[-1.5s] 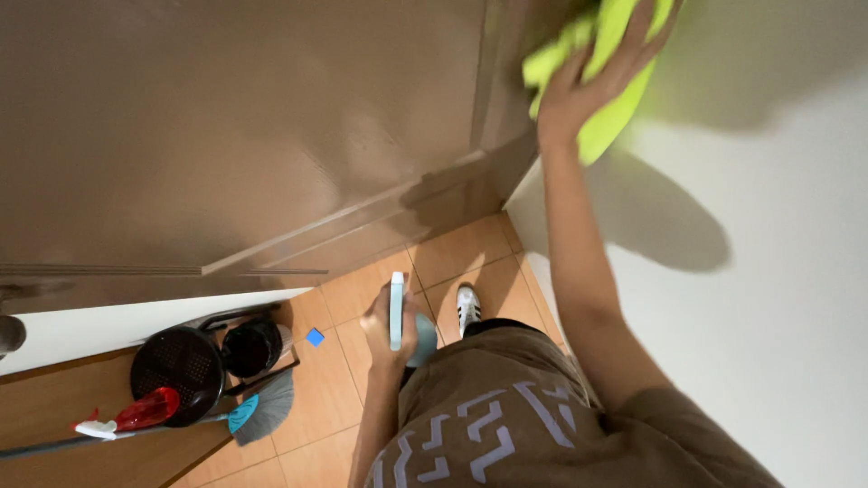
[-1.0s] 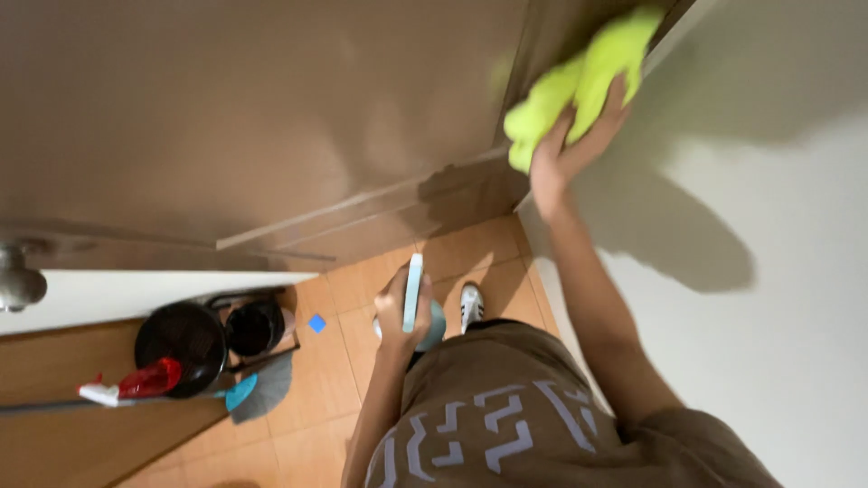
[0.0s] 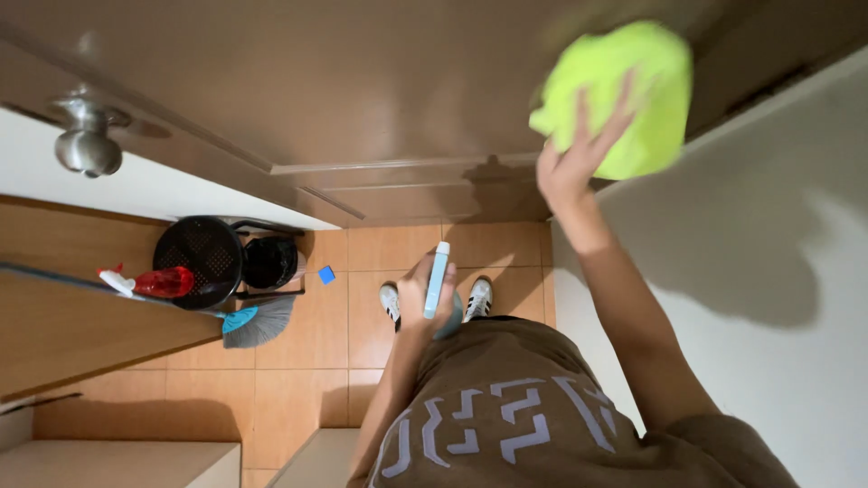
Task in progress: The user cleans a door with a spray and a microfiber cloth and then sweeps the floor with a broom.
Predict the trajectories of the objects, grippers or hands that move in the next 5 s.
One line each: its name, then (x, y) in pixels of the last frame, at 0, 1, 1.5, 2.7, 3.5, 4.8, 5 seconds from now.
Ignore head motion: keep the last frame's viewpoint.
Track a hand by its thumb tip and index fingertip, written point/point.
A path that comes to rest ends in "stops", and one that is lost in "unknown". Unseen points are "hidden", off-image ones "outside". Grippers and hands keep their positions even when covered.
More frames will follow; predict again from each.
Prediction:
yellow-green microfiber cloth: (617, 99) (484, 158) (459, 80) (351, 165) (358, 191) (585, 186) (568, 215)
light blue spray bottle: (439, 291) (402, 314) (373, 324) (244, 312) (259, 285) (453, 286) (462, 278)
left hand: (449, 267)/(442, 253) (406, 291)/(396, 275) (374, 302)/(365, 288) (247, 289)/(237, 271) (267, 265)/(261, 247) (463, 264)/(455, 250) (475, 258)/(467, 249)
right hand: (561, 126)/(576, 91) (466, 174)/(443, 167) (431, 133)/(419, 90) (336, 179)/(304, 171) (338, 207)/(325, 194) (580, 194)/(569, 177) (592, 204)/(583, 176)

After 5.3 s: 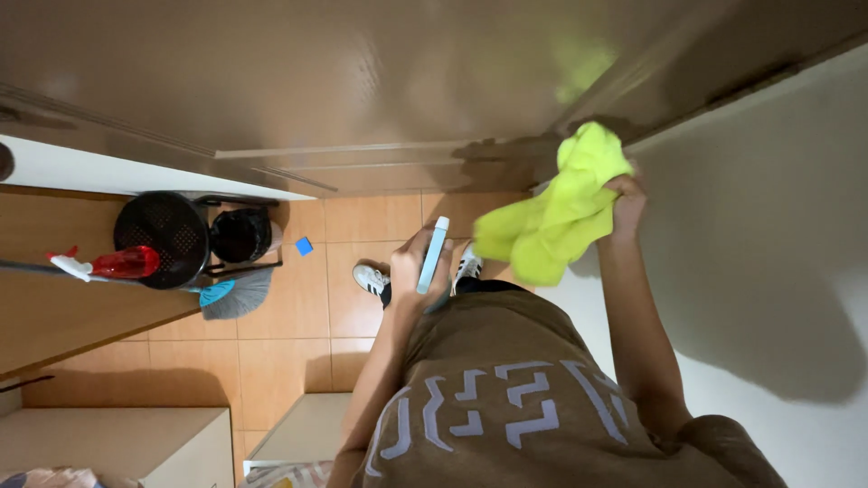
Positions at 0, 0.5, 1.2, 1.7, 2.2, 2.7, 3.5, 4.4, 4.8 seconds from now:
yellow-green microfiber cloth: (563, 206) (616, 118) (635, 130) (600, 136) (535, 171) (425, 169) (277, 172) (225, 132) (265, 149)
light blue spray bottle: (433, 264) (448, 256) (450, 254) (449, 252) (448, 273) (370, 294) (225, 342) (190, 335) (180, 363)
left hand: (447, 241)/(440, 228) (463, 233)/(459, 218) (466, 236)/(462, 211) (465, 231)/(460, 209) (465, 249)/(458, 226) (377, 274)/(372, 262) (224, 322)/(213, 307) (186, 318)/(177, 306) (173, 344)/(161, 337)
right hand: (608, 184)/(599, 148) (596, 142)/(620, 116) (630, 155)/(655, 127) (599, 133)/(652, 130) (579, 162)/(573, 150) (454, 149)/(449, 142) (291, 149)/(282, 146) (221, 149)/(187, 139) (248, 161)/(233, 158)

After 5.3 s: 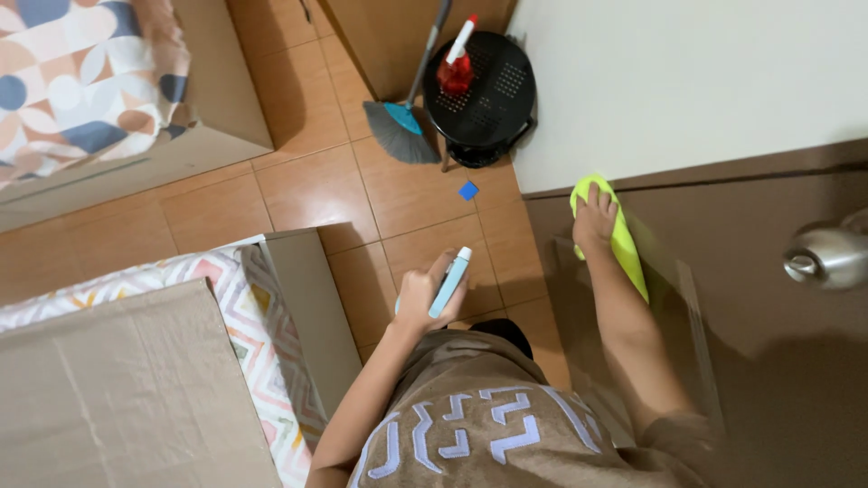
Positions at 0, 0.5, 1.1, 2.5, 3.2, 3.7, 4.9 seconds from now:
yellow-green microfiber cloth: (610, 233) (552, 293) (530, 286) (478, 217) (444, 196) (444, 181) (447, 160)
light blue spray bottle: (445, 287) (471, 303) (475, 312) (441, 188) (427, 184) (429, 190) (426, 174)
left hand: (462, 276)/(458, 253) (494, 297)/(490, 275) (490, 299)/(483, 274) (450, 179)/(442, 164) (441, 182)/(440, 170) (440, 185)/(443, 175) (438, 174)/(439, 159)
right hand: (579, 217)/(579, 196) (575, 290)/(587, 271) (554, 276)/(547, 246) (478, 197)/(483, 203) (456, 192)/(449, 188) (473, 181)/(462, 182) (455, 191)/(455, 186)

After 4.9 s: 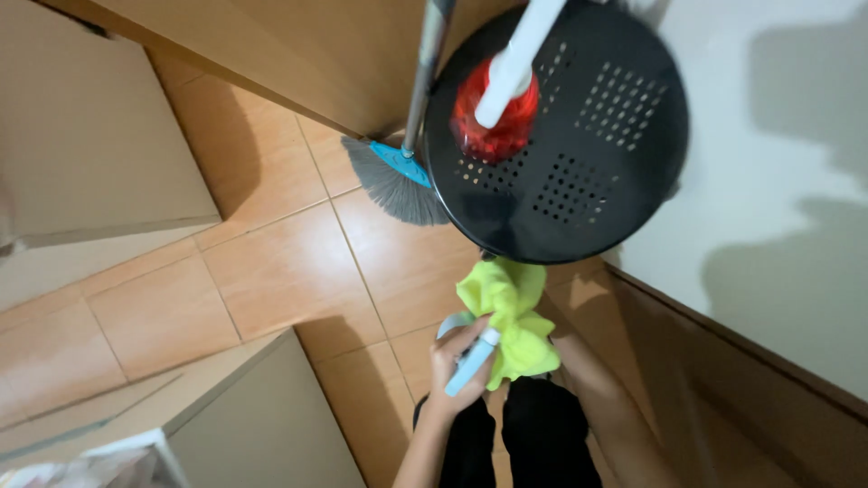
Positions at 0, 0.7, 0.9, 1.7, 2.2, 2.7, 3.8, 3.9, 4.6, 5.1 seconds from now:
yellow-green microfiber cloth: (510, 319) (420, 437) outside (849, 464) (824, 441) (783, 366) (751, 242) (747, 239) (707, 191) (615, 165)
light blue spray bottle: (467, 354) outside outside (682, 460) (663, 351) (621, 377) (549, 196) (544, 184) (540, 316) (508, 427)
red spray bottle with white trigger: (498, 102) (498, 102) (498, 102) (498, 102) (498, 102) (498, 102) (498, 102) (506, 140) (509, 237) (502, 338)
left hand: (493, 348)/(494, 319) outside outside (762, 409)/(712, 345) (714, 299)/(665, 288) (663, 331)/(626, 313) (628, 145)/(570, 48) (616, 134)/(562, 41) (633, 263)/(590, 214) (570, 371)/(542, 329)
right hand: (517, 313)/(515, 299) (489, 260)/(519, 206) outside/(491, 351) outside outside/(855, 362) (851, 352)/(834, 306) (802, 190)/(783, 154) (793, 189)/(779, 154) (736, 149)/(754, 116) (598, 99)/(623, 40)

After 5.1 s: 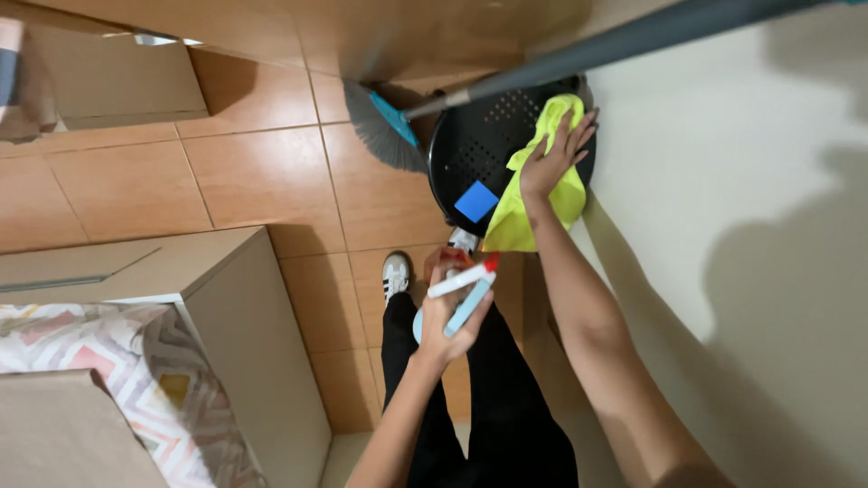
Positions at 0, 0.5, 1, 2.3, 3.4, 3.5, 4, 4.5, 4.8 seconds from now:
yellow-green microfiber cloth: (542, 180) (524, 174) (559, 174) (557, 201) (473, 276) (436, 328) outside outside (97, 478)
light blue spray bottle: (458, 310) (437, 313) (448, 318) (448, 316) (387, 386) (366, 425) outside outside outside
red spray bottle with white trigger: (452, 270) (430, 271) (443, 276) (438, 274) (389, 319) (373, 346) outside outside outside
gray and teal broom: (536, 73) (536, 73) (536, 73) (536, 73) (437, 197) (400, 238) (179, 394) (95, 415) (117, 398)
left hand: (487, 294)/(481, 276) (463, 296)/(457, 277) (479, 306)/(473, 289) (478, 303)/(471, 290) (414, 372)/(409, 348) (393, 408)/(385, 384) outside outside outside
right hand: (546, 135)/(570, 106) (488, 152)/(456, 121) (559, 152)/(569, 102) (554, 197)/(566, 156) (454, 232)/(458, 209) (408, 279)/(409, 256) outside outside (72, 485)/(49, 478)

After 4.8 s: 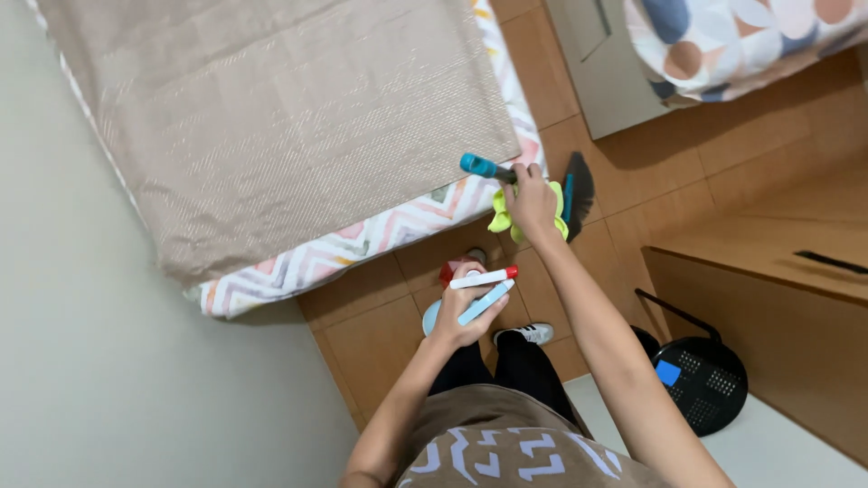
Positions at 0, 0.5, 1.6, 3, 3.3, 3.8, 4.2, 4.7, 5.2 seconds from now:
yellow-green microfiber cloth: (526, 210) (535, 183) (531, 188) (555, 247) (585, 329) (596, 411) (626, 396) (620, 390) (648, 399)
light blue spray bottle: (472, 306) (456, 289) (474, 286) (507, 269) (566, 298) (656, 385) (686, 422) (697, 439) (691, 427)
red spray bottle with white trigger: (467, 275) (449, 255) (473, 252) (513, 238) (584, 275) (674, 369) (701, 407) (710, 420) (704, 408)
small blue square pad: (667, 373) (667, 373) (667, 373) (667, 373) (667, 373) (667, 373) (667, 373) (651, 361) (700, 407)
gray and teal broom: (519, 179) (554, 158) (546, 173) (553, 188) stops
left hand: (504, 302)/(503, 291) (487, 280)/(487, 265) (504, 282)/(505, 267) (532, 273)/(536, 258) (585, 311)/(592, 301) (666, 402)/(671, 392) (693, 432)/(696, 424) (702, 450)/(706, 439) (696, 437)/(699, 427)
right hand: (503, 186)/(513, 171) (530, 146)/(544, 136) (506, 159)/(521, 139) (554, 219)/(577, 209) (597, 301)/(610, 304) (635, 397)/(625, 404) (649, 379)/(662, 398) (630, 358)/(655, 373) (679, 399)/(697, 423)

